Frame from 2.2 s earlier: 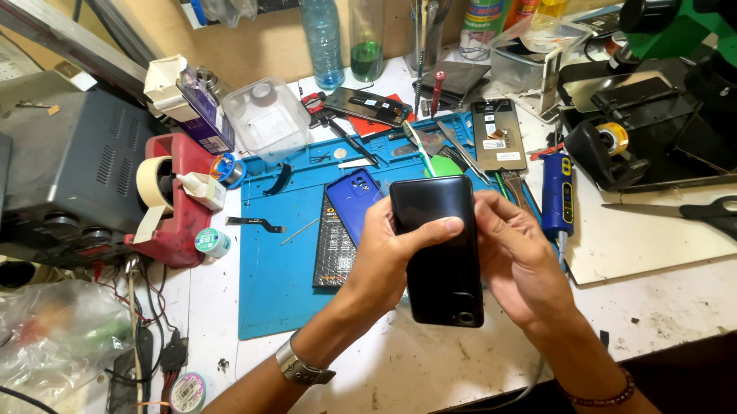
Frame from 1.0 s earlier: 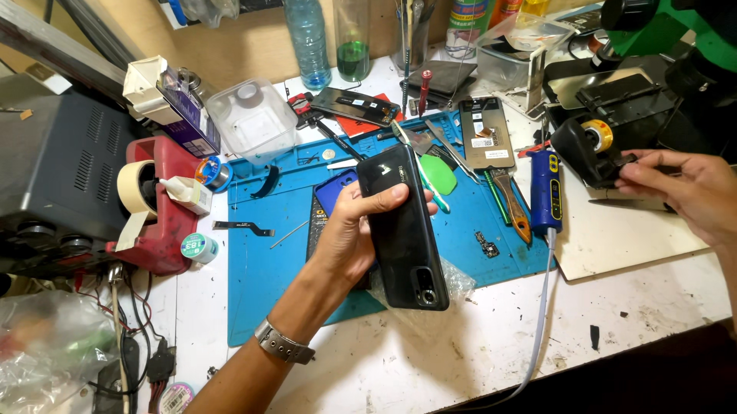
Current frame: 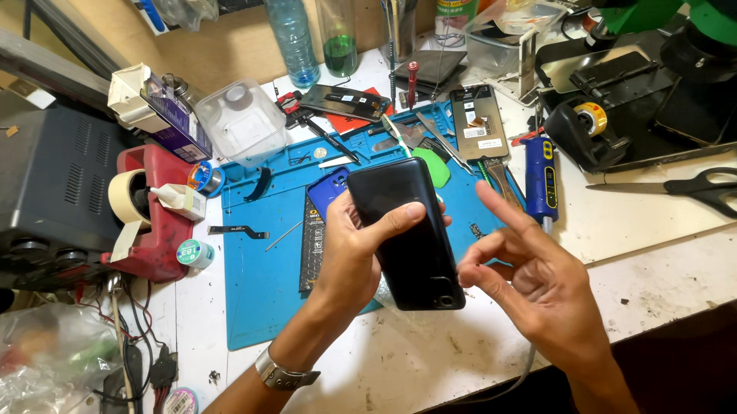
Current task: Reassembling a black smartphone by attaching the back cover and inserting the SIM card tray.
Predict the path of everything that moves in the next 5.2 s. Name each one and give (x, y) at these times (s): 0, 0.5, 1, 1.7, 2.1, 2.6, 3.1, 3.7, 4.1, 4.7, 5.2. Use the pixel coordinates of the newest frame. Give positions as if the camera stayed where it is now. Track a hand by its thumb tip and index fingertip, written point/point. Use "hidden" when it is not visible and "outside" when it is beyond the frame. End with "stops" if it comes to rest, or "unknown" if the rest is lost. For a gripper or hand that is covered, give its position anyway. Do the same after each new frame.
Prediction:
black smartphone: (407, 235) (405, 234) (400, 231) (401, 234) (397, 228) (414, 203) (443, 270) (428, 278) (422, 265) (419, 272) (415, 269)
left hand: (421, 208)/(420, 188) (430, 214)/(416, 193) (414, 211)/(414, 184) (414, 217)/(415, 189) (409, 210)/(409, 184) (391, 177)/(393, 154) (455, 250)/(459, 211) (438, 245)/(447, 222) (434, 231)/(435, 204) (426, 240)/(436, 210) (420, 236)/(426, 209)
right hand: (466, 275)/(484, 185) (463, 255)/(472, 193) (439, 266)/(448, 235) (444, 253)/(456, 259) (450, 236)/(456, 250) (444, 251)/(457, 214) (511, 213)/(515, 190) (583, 208)/(587, 196) (623, 138)/(627, 122) (606, 137)/(611, 136) (622, 151)/(623, 149)

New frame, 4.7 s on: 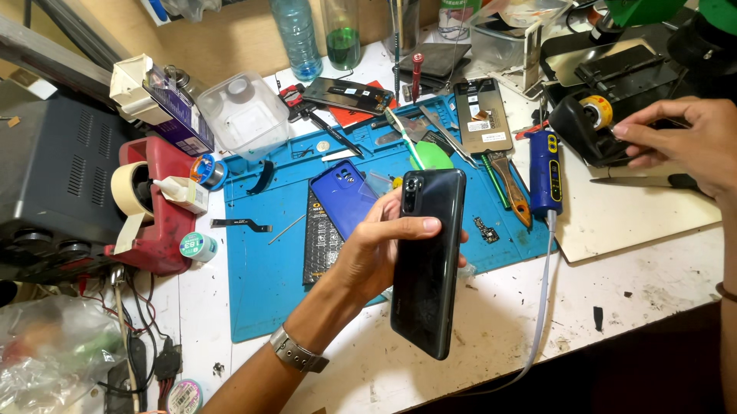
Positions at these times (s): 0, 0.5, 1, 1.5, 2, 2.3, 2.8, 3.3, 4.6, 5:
black smartphone: (428, 261) (425, 258) (434, 257) (426, 241) (421, 235) (423, 236) (420, 234) (396, 211) (416, 221) (410, 217)
small strip of clear tape: hidden (624, 137) (567, 243) (487, 247) (481, 247) (477, 247) (466, 242) hidden (464, 220) (455, 215)
left hand: (437, 228)/(445, 200) (431, 224)/(435, 199) (440, 231)/(442, 198) (437, 218)/(427, 179) (435, 215)/(417, 182) (434, 212)/(422, 177) (431, 210)/(419, 171) (400, 190)/(391, 157) (431, 200)/(409, 172) (422, 194)/(398, 169)
right hand: (613, 129)/(619, 129) (629, 143)/(630, 141) (572, 246)/(607, 223) (465, 264)/(511, 238) (461, 261)/(505, 243) (464, 259)/(510, 243) (472, 253)/(529, 250) (510, 294)/(504, 281) (455, 233)/(487, 223) (445, 223)/(471, 220)

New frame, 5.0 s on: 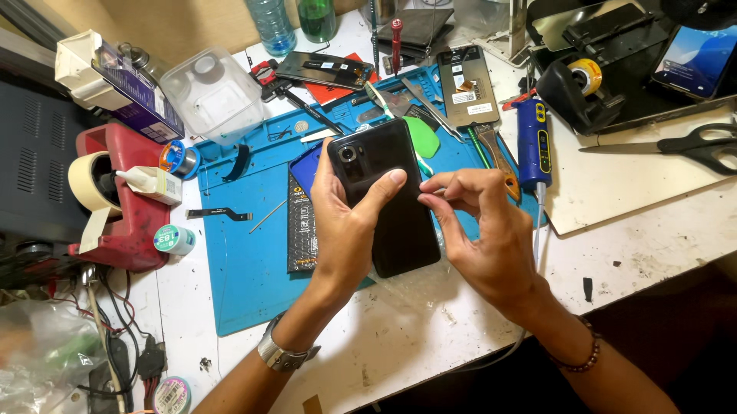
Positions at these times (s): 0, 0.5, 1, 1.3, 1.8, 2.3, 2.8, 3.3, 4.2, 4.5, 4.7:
black smartphone: (387, 197) (387, 198) (385, 199) (386, 204) (386, 207) (387, 212) (388, 208) (389, 218) (371, 200) (373, 201) (379, 199)
small strip of clear tape: (435, 192) (430, 192) (425, 195) (423, 203) (422, 202) (428, 201) (435, 199) hidden hidden hidden hidden
left hand: (399, 171)/(372, 145) (400, 169)/(373, 150) (404, 170)/(375, 157) (402, 173)/(377, 153) (403, 175)/(377, 155) (404, 177)/(383, 156) (403, 172)/(379, 148) (400, 179)/(383, 154) (375, 167)/(372, 142) (374, 167)/(375, 144) (380, 166)/(377, 131)
right hand: (426, 201)/(452, 197) (428, 205)/(446, 200) (426, 208)/(437, 203) (426, 211)/(443, 207) (423, 216)/(432, 207) (423, 220)/(427, 214) (431, 217)/(472, 210) (436, 213)/(449, 217) (495, 284)/(504, 267) (497, 246)/(495, 218) (488, 237)/(513, 222)

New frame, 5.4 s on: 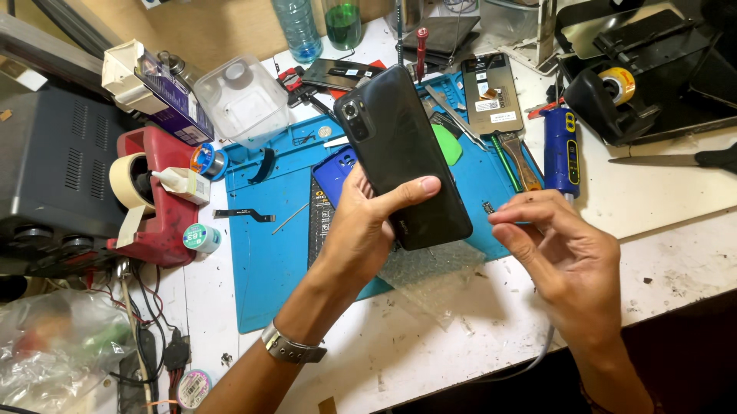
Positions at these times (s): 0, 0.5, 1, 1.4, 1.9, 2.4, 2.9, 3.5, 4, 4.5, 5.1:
black smartphone: (403, 159) (406, 158) (408, 159) (409, 162) (414, 170) (412, 176) (410, 177) (413, 173) (414, 172) (421, 195) (438, 200)
left hand: (431, 183)/(415, 147) (446, 191)/(429, 155) (452, 193)/(427, 167) (456, 200)/(429, 175) (445, 210)/(438, 178) (448, 220)/(444, 191) (451, 220)/(452, 198) (424, 176)/(423, 157) (430, 182)/(414, 138) (431, 204)/(435, 169) (464, 211)/(443, 157)
right hand: (497, 233)/(495, 221) (483, 240)/(512, 154) (485, 223)/(507, 163) (473, 222)/(494, 185) (455, 271)/(483, 236) (471, 246)/(491, 250) (496, 234)/(505, 254) (481, 254)/(492, 250) (638, 109)/(642, 104) (655, 114)/(651, 117) (600, 190)/(600, 170)

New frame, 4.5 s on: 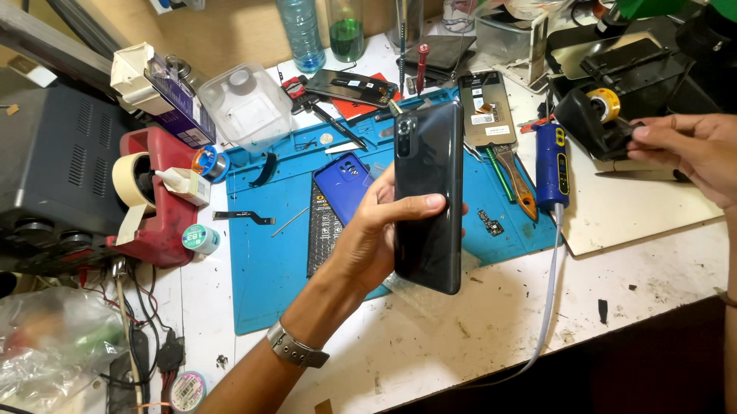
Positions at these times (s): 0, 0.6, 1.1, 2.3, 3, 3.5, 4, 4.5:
black smartphone: (428, 197) (444, 201) (448, 198) (457, 209) (488, 227) (490, 248) (490, 255) (440, 220)
left hand: (439, 204)/(440, 173) (470, 211)/(448, 162) (475, 208)/(451, 176) (487, 231)/(455, 186) (498, 250)/(496, 211) (505, 232)/(502, 216) (505, 232)/(510, 209) (449, 186)/(451, 168)
right hand: (639, 132)/(635, 134) (592, 198)/(591, 179) (513, 218)/(543, 149) (496, 220)/(508, 217) (564, 202)/(556, 165) (532, 188)/(534, 195) (542, 187)/(541, 194) (540, 225)/(529, 227)

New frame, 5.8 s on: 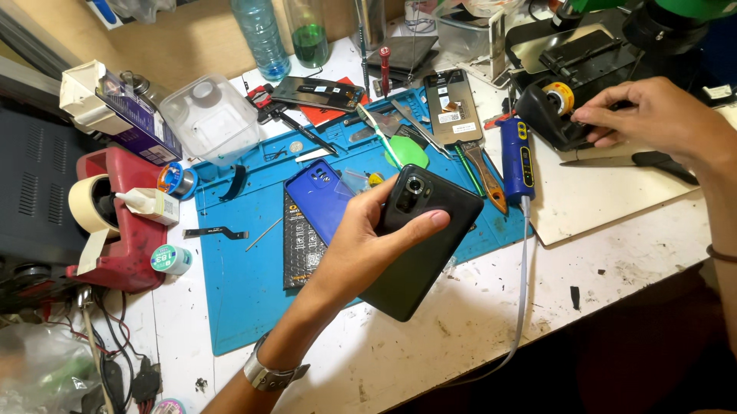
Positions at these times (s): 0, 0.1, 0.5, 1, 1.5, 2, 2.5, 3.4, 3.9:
black smartphone: (419, 241) (419, 241) (422, 244) (433, 251) (453, 255) (459, 245) (463, 244) (456, 237) (450, 217)
left hand: (442, 217)/(436, 209) (442, 218)/(437, 209) (443, 219)/(440, 210) (457, 231)/(448, 223) (479, 246)/(438, 247) (482, 250)/(447, 244) (482, 255)/(450, 237) (481, 245)/(445, 234) (463, 230)/(430, 223)
right hand: (575, 116)/(574, 125) (575, 116)/(579, 122) (601, 126)/(590, 129) (620, 126)/(618, 119) (517, 237)/(492, 152) (510, 233)/(494, 163) (500, 238)/(495, 168) (486, 215)/(481, 218) (488, 177)/(471, 202)

